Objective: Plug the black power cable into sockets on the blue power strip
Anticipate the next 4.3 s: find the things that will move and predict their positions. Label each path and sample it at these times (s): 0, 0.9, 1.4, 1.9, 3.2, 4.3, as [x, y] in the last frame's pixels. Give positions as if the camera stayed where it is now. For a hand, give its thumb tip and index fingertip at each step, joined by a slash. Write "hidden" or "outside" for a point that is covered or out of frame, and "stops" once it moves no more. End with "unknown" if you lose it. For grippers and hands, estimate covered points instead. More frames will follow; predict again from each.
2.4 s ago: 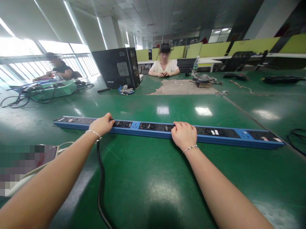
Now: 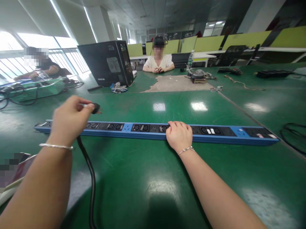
black power cable with plug: [88, 162] [108, 178] [111, 182] [112, 183] [115, 178] [137, 178]
left hand: [93, 106]/[90, 105] [128, 123]/[125, 124] [130, 125]/[128, 124] [130, 124]/[128, 123] [123, 114]/[121, 115] [153, 122]/[153, 122]
right hand: [171, 127]/[169, 124] [171, 127]/[169, 125] [115, 151]/[116, 148] [119, 150]/[117, 151] [179, 127]/[175, 125] [178, 127]/[174, 124]

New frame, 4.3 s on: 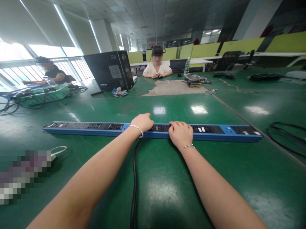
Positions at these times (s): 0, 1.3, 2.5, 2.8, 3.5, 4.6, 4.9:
black power cable with plug: [135, 172] [141, 159] [144, 159] [143, 158] [195, 164] [186, 167] [185, 167]
left hand: [150, 122]/[150, 122] [147, 133]/[148, 125] stops
right hand: [173, 127]/[169, 124] [153, 132]/[148, 123] [147, 127]/[149, 125] [148, 121]/[149, 117] [190, 124]/[189, 121] [186, 129]/[183, 123] [185, 129]/[183, 123]

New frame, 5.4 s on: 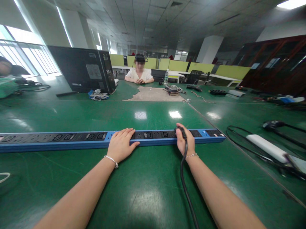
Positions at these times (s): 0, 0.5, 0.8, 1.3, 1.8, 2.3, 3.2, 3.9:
black power cable with plug: [182, 172] [213, 173] [213, 174] [214, 171] [215, 173] [209, 175] hidden [219, 175]
right hand: [179, 129]/[177, 123] [202, 129]/[198, 127] [200, 129]/[196, 128] [199, 129]/[195, 129] [198, 129]/[195, 129] [196, 132]/[195, 128] unknown

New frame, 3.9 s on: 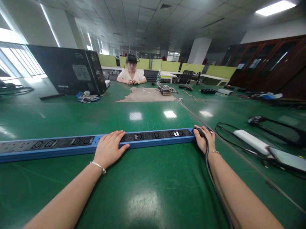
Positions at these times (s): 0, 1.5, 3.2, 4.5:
black power cable with plug: [209, 172] [201, 173] [208, 175] [172, 174]
right hand: [195, 130]/[194, 126] [187, 130]/[186, 127] [196, 126]/[192, 123] [164, 132]/[166, 128]

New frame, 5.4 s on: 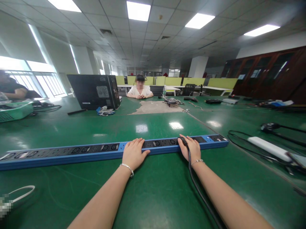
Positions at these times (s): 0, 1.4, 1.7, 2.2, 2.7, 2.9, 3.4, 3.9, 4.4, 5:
black power cable with plug: [192, 176] [192, 175] [191, 176] [194, 180] [178, 180] [167, 180] [157, 179] [156, 179] stops
right hand: [179, 139]/[180, 136] [180, 140]/[179, 136] [179, 140]/[180, 136] [181, 138]/[180, 136] [159, 138]/[157, 138] [149, 139]/[149, 139] [147, 139]/[149, 136] stops

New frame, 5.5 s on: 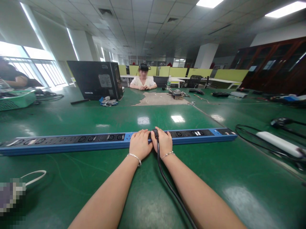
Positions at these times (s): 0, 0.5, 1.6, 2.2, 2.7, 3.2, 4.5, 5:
black power cable with plug: [161, 172] [163, 173] [160, 176] [160, 176] [161, 172] [116, 179] [122, 180] [79, 186]
left hand: [151, 139]/[151, 133] [152, 140]/[151, 133] [154, 139]/[159, 132] [155, 137]/[159, 131] [150, 125]/[152, 117] [126, 135]/[126, 129] [128, 134]/[127, 129] [94, 134]/[92, 129]
right hand: [153, 132]/[155, 128] [154, 132]/[155, 128] [159, 144]/[157, 131] [160, 142]/[158, 131] stops

